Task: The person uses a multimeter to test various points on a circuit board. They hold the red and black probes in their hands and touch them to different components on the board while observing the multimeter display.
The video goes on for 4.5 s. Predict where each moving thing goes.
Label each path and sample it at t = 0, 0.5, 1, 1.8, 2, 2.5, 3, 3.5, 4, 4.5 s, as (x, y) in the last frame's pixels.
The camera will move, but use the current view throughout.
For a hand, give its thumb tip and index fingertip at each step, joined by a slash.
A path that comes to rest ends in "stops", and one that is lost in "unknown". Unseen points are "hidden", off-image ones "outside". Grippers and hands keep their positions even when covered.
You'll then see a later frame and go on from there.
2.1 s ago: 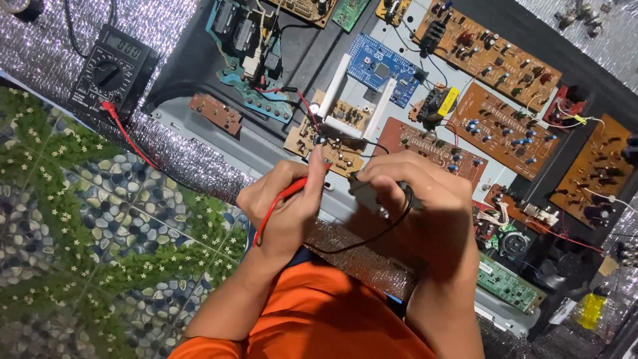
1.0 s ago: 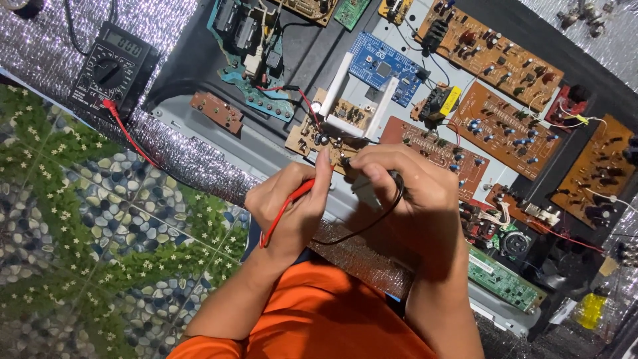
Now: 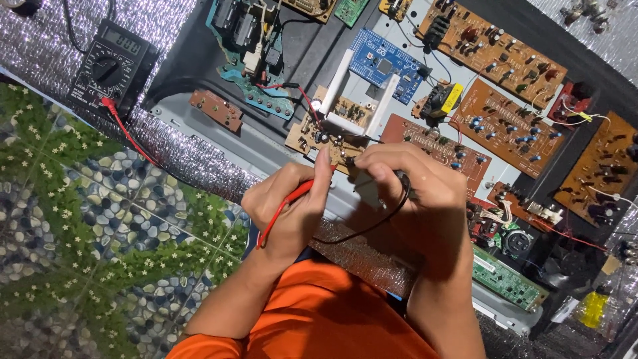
black multimeter probe: (375, 169) (378, 168) (379, 167) (403, 192) (385, 195) (385, 191) (393, 193) (384, 190) (383, 191) (400, 197)
left hand: (327, 151)/(316, 187) (328, 146)/(321, 179) (338, 147)/(328, 181) (334, 147)/(326, 182) (335, 149)/(323, 183) (335, 147)/(324, 183) (331, 144)/(323, 189) (336, 147)/(325, 182) stops
right hand: (376, 168)/(363, 166) (365, 172)/(367, 167) (384, 167)/(369, 167) (412, 176)/(389, 193) (342, 201)/(346, 164) (338, 197)/(355, 162) (357, 189)/(358, 160) (359, 192)/(348, 159) (355, 197)/(346, 158) (372, 175)/(374, 176)

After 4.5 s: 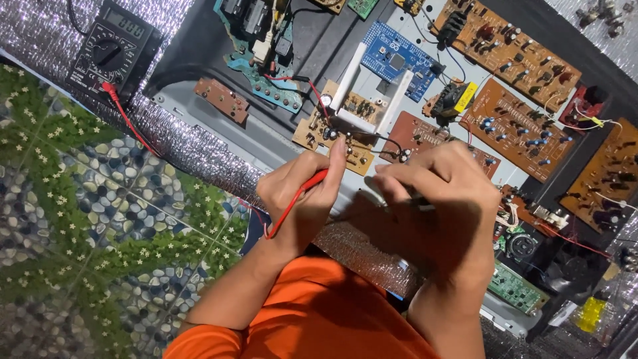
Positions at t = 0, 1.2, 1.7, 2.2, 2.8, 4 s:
black multimeter probe: (411, 197) (398, 165) (399, 161) (402, 160) stops
right hand: (384, 173)/(384, 174) (388, 166)/(395, 151) (385, 157)/(389, 153) (388, 156)/(388, 154) (387, 151)/(389, 155) (390, 150)/(396, 152)

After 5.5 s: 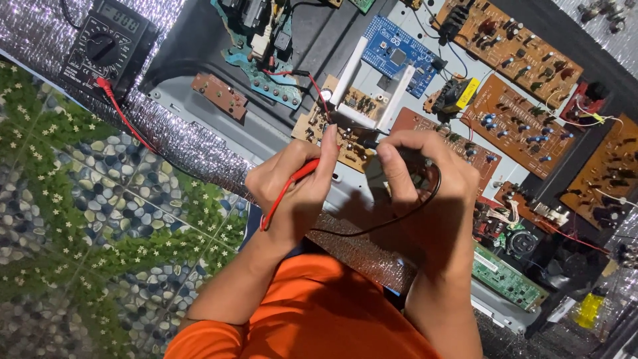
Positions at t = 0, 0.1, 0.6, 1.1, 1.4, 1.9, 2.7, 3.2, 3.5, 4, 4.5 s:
black multimeter probe: (401, 156) (400, 156) (389, 184) (387, 186) (392, 185) (406, 181) (392, 156) (397, 149) (394, 147) (391, 147) (398, 150)
left hand: (333, 133)/(323, 167) (333, 132)/(323, 167) (336, 134)/(326, 168) (338, 134)/(327, 168) (337, 135)/(322, 175) (334, 137)/(326, 171) (336, 138)/(315, 182) (338, 137)/(317, 177) (342, 134)/(331, 157) (336, 125)/(319, 170) (334, 123)/(316, 171)
right hand: (390, 149)/(387, 148) (391, 149)/(386, 151) (355, 174)/(361, 145) (381, 172)/(359, 153) (364, 174)/(362, 146) (396, 168)/(391, 130) (407, 149)/(407, 146) (386, 142)/(387, 140) (383, 143)/(382, 139) (394, 135)/(383, 142) (389, 136)/(380, 141)

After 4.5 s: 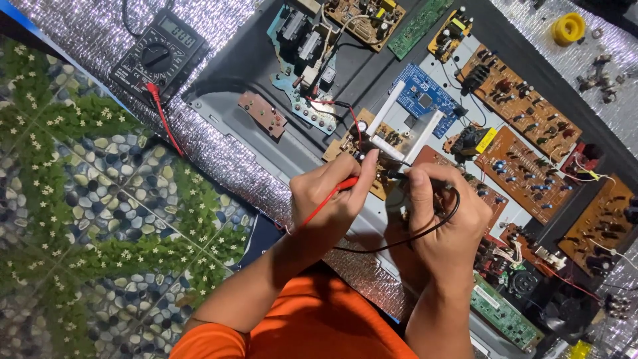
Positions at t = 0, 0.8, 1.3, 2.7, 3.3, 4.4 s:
right hand: (420, 168)/(410, 172) (418, 169)/(411, 172) (416, 168)/(410, 173) (405, 174)/(398, 176) stops

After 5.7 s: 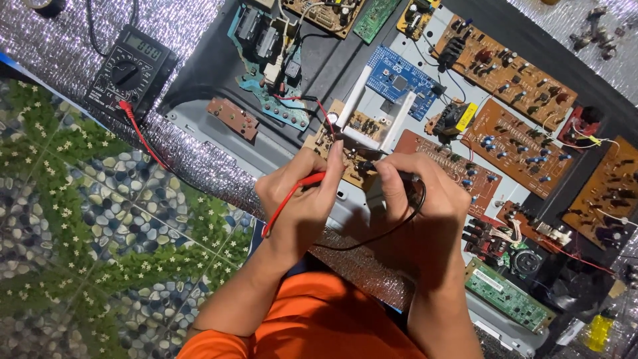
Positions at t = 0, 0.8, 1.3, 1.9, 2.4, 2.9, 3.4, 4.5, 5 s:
right hand: (383, 158)/(374, 168) (384, 159)/(373, 167) (376, 156)/(367, 167) (378, 159)/(369, 168) (380, 158)/(370, 167) (379, 158)/(371, 167) (374, 156)/(366, 166) (376, 155)/(367, 162) (369, 161)/(362, 166)

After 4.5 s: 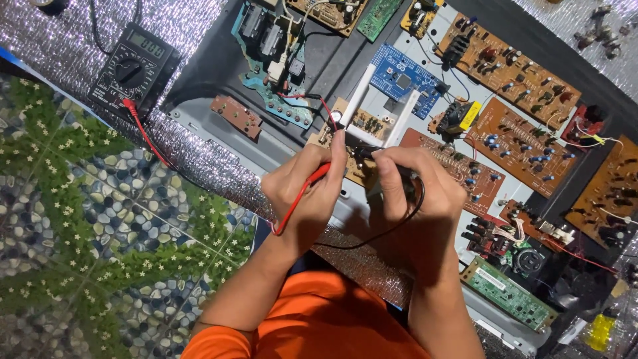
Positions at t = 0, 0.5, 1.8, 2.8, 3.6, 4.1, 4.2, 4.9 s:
red multimeter probe: (322, 171) (323, 172) (327, 178) (326, 180) (326, 178) (329, 180) (330, 180) (331, 188)
left hand: (341, 132)/(333, 174) (341, 135)/(332, 177) (343, 139)/(336, 180) (340, 142)/(337, 179) (340, 141)/(335, 180) (343, 141)/(339, 182) (341, 141)/(337, 182) (350, 143)/(336, 182)
right hand: (380, 153)/(371, 160) (373, 159)/(365, 164) (377, 159)/(368, 165) (379, 160)/(365, 167) (378, 159)/(364, 166) (374, 160)/(362, 167) (378, 160)/(362, 169) (372, 168)/(376, 165)

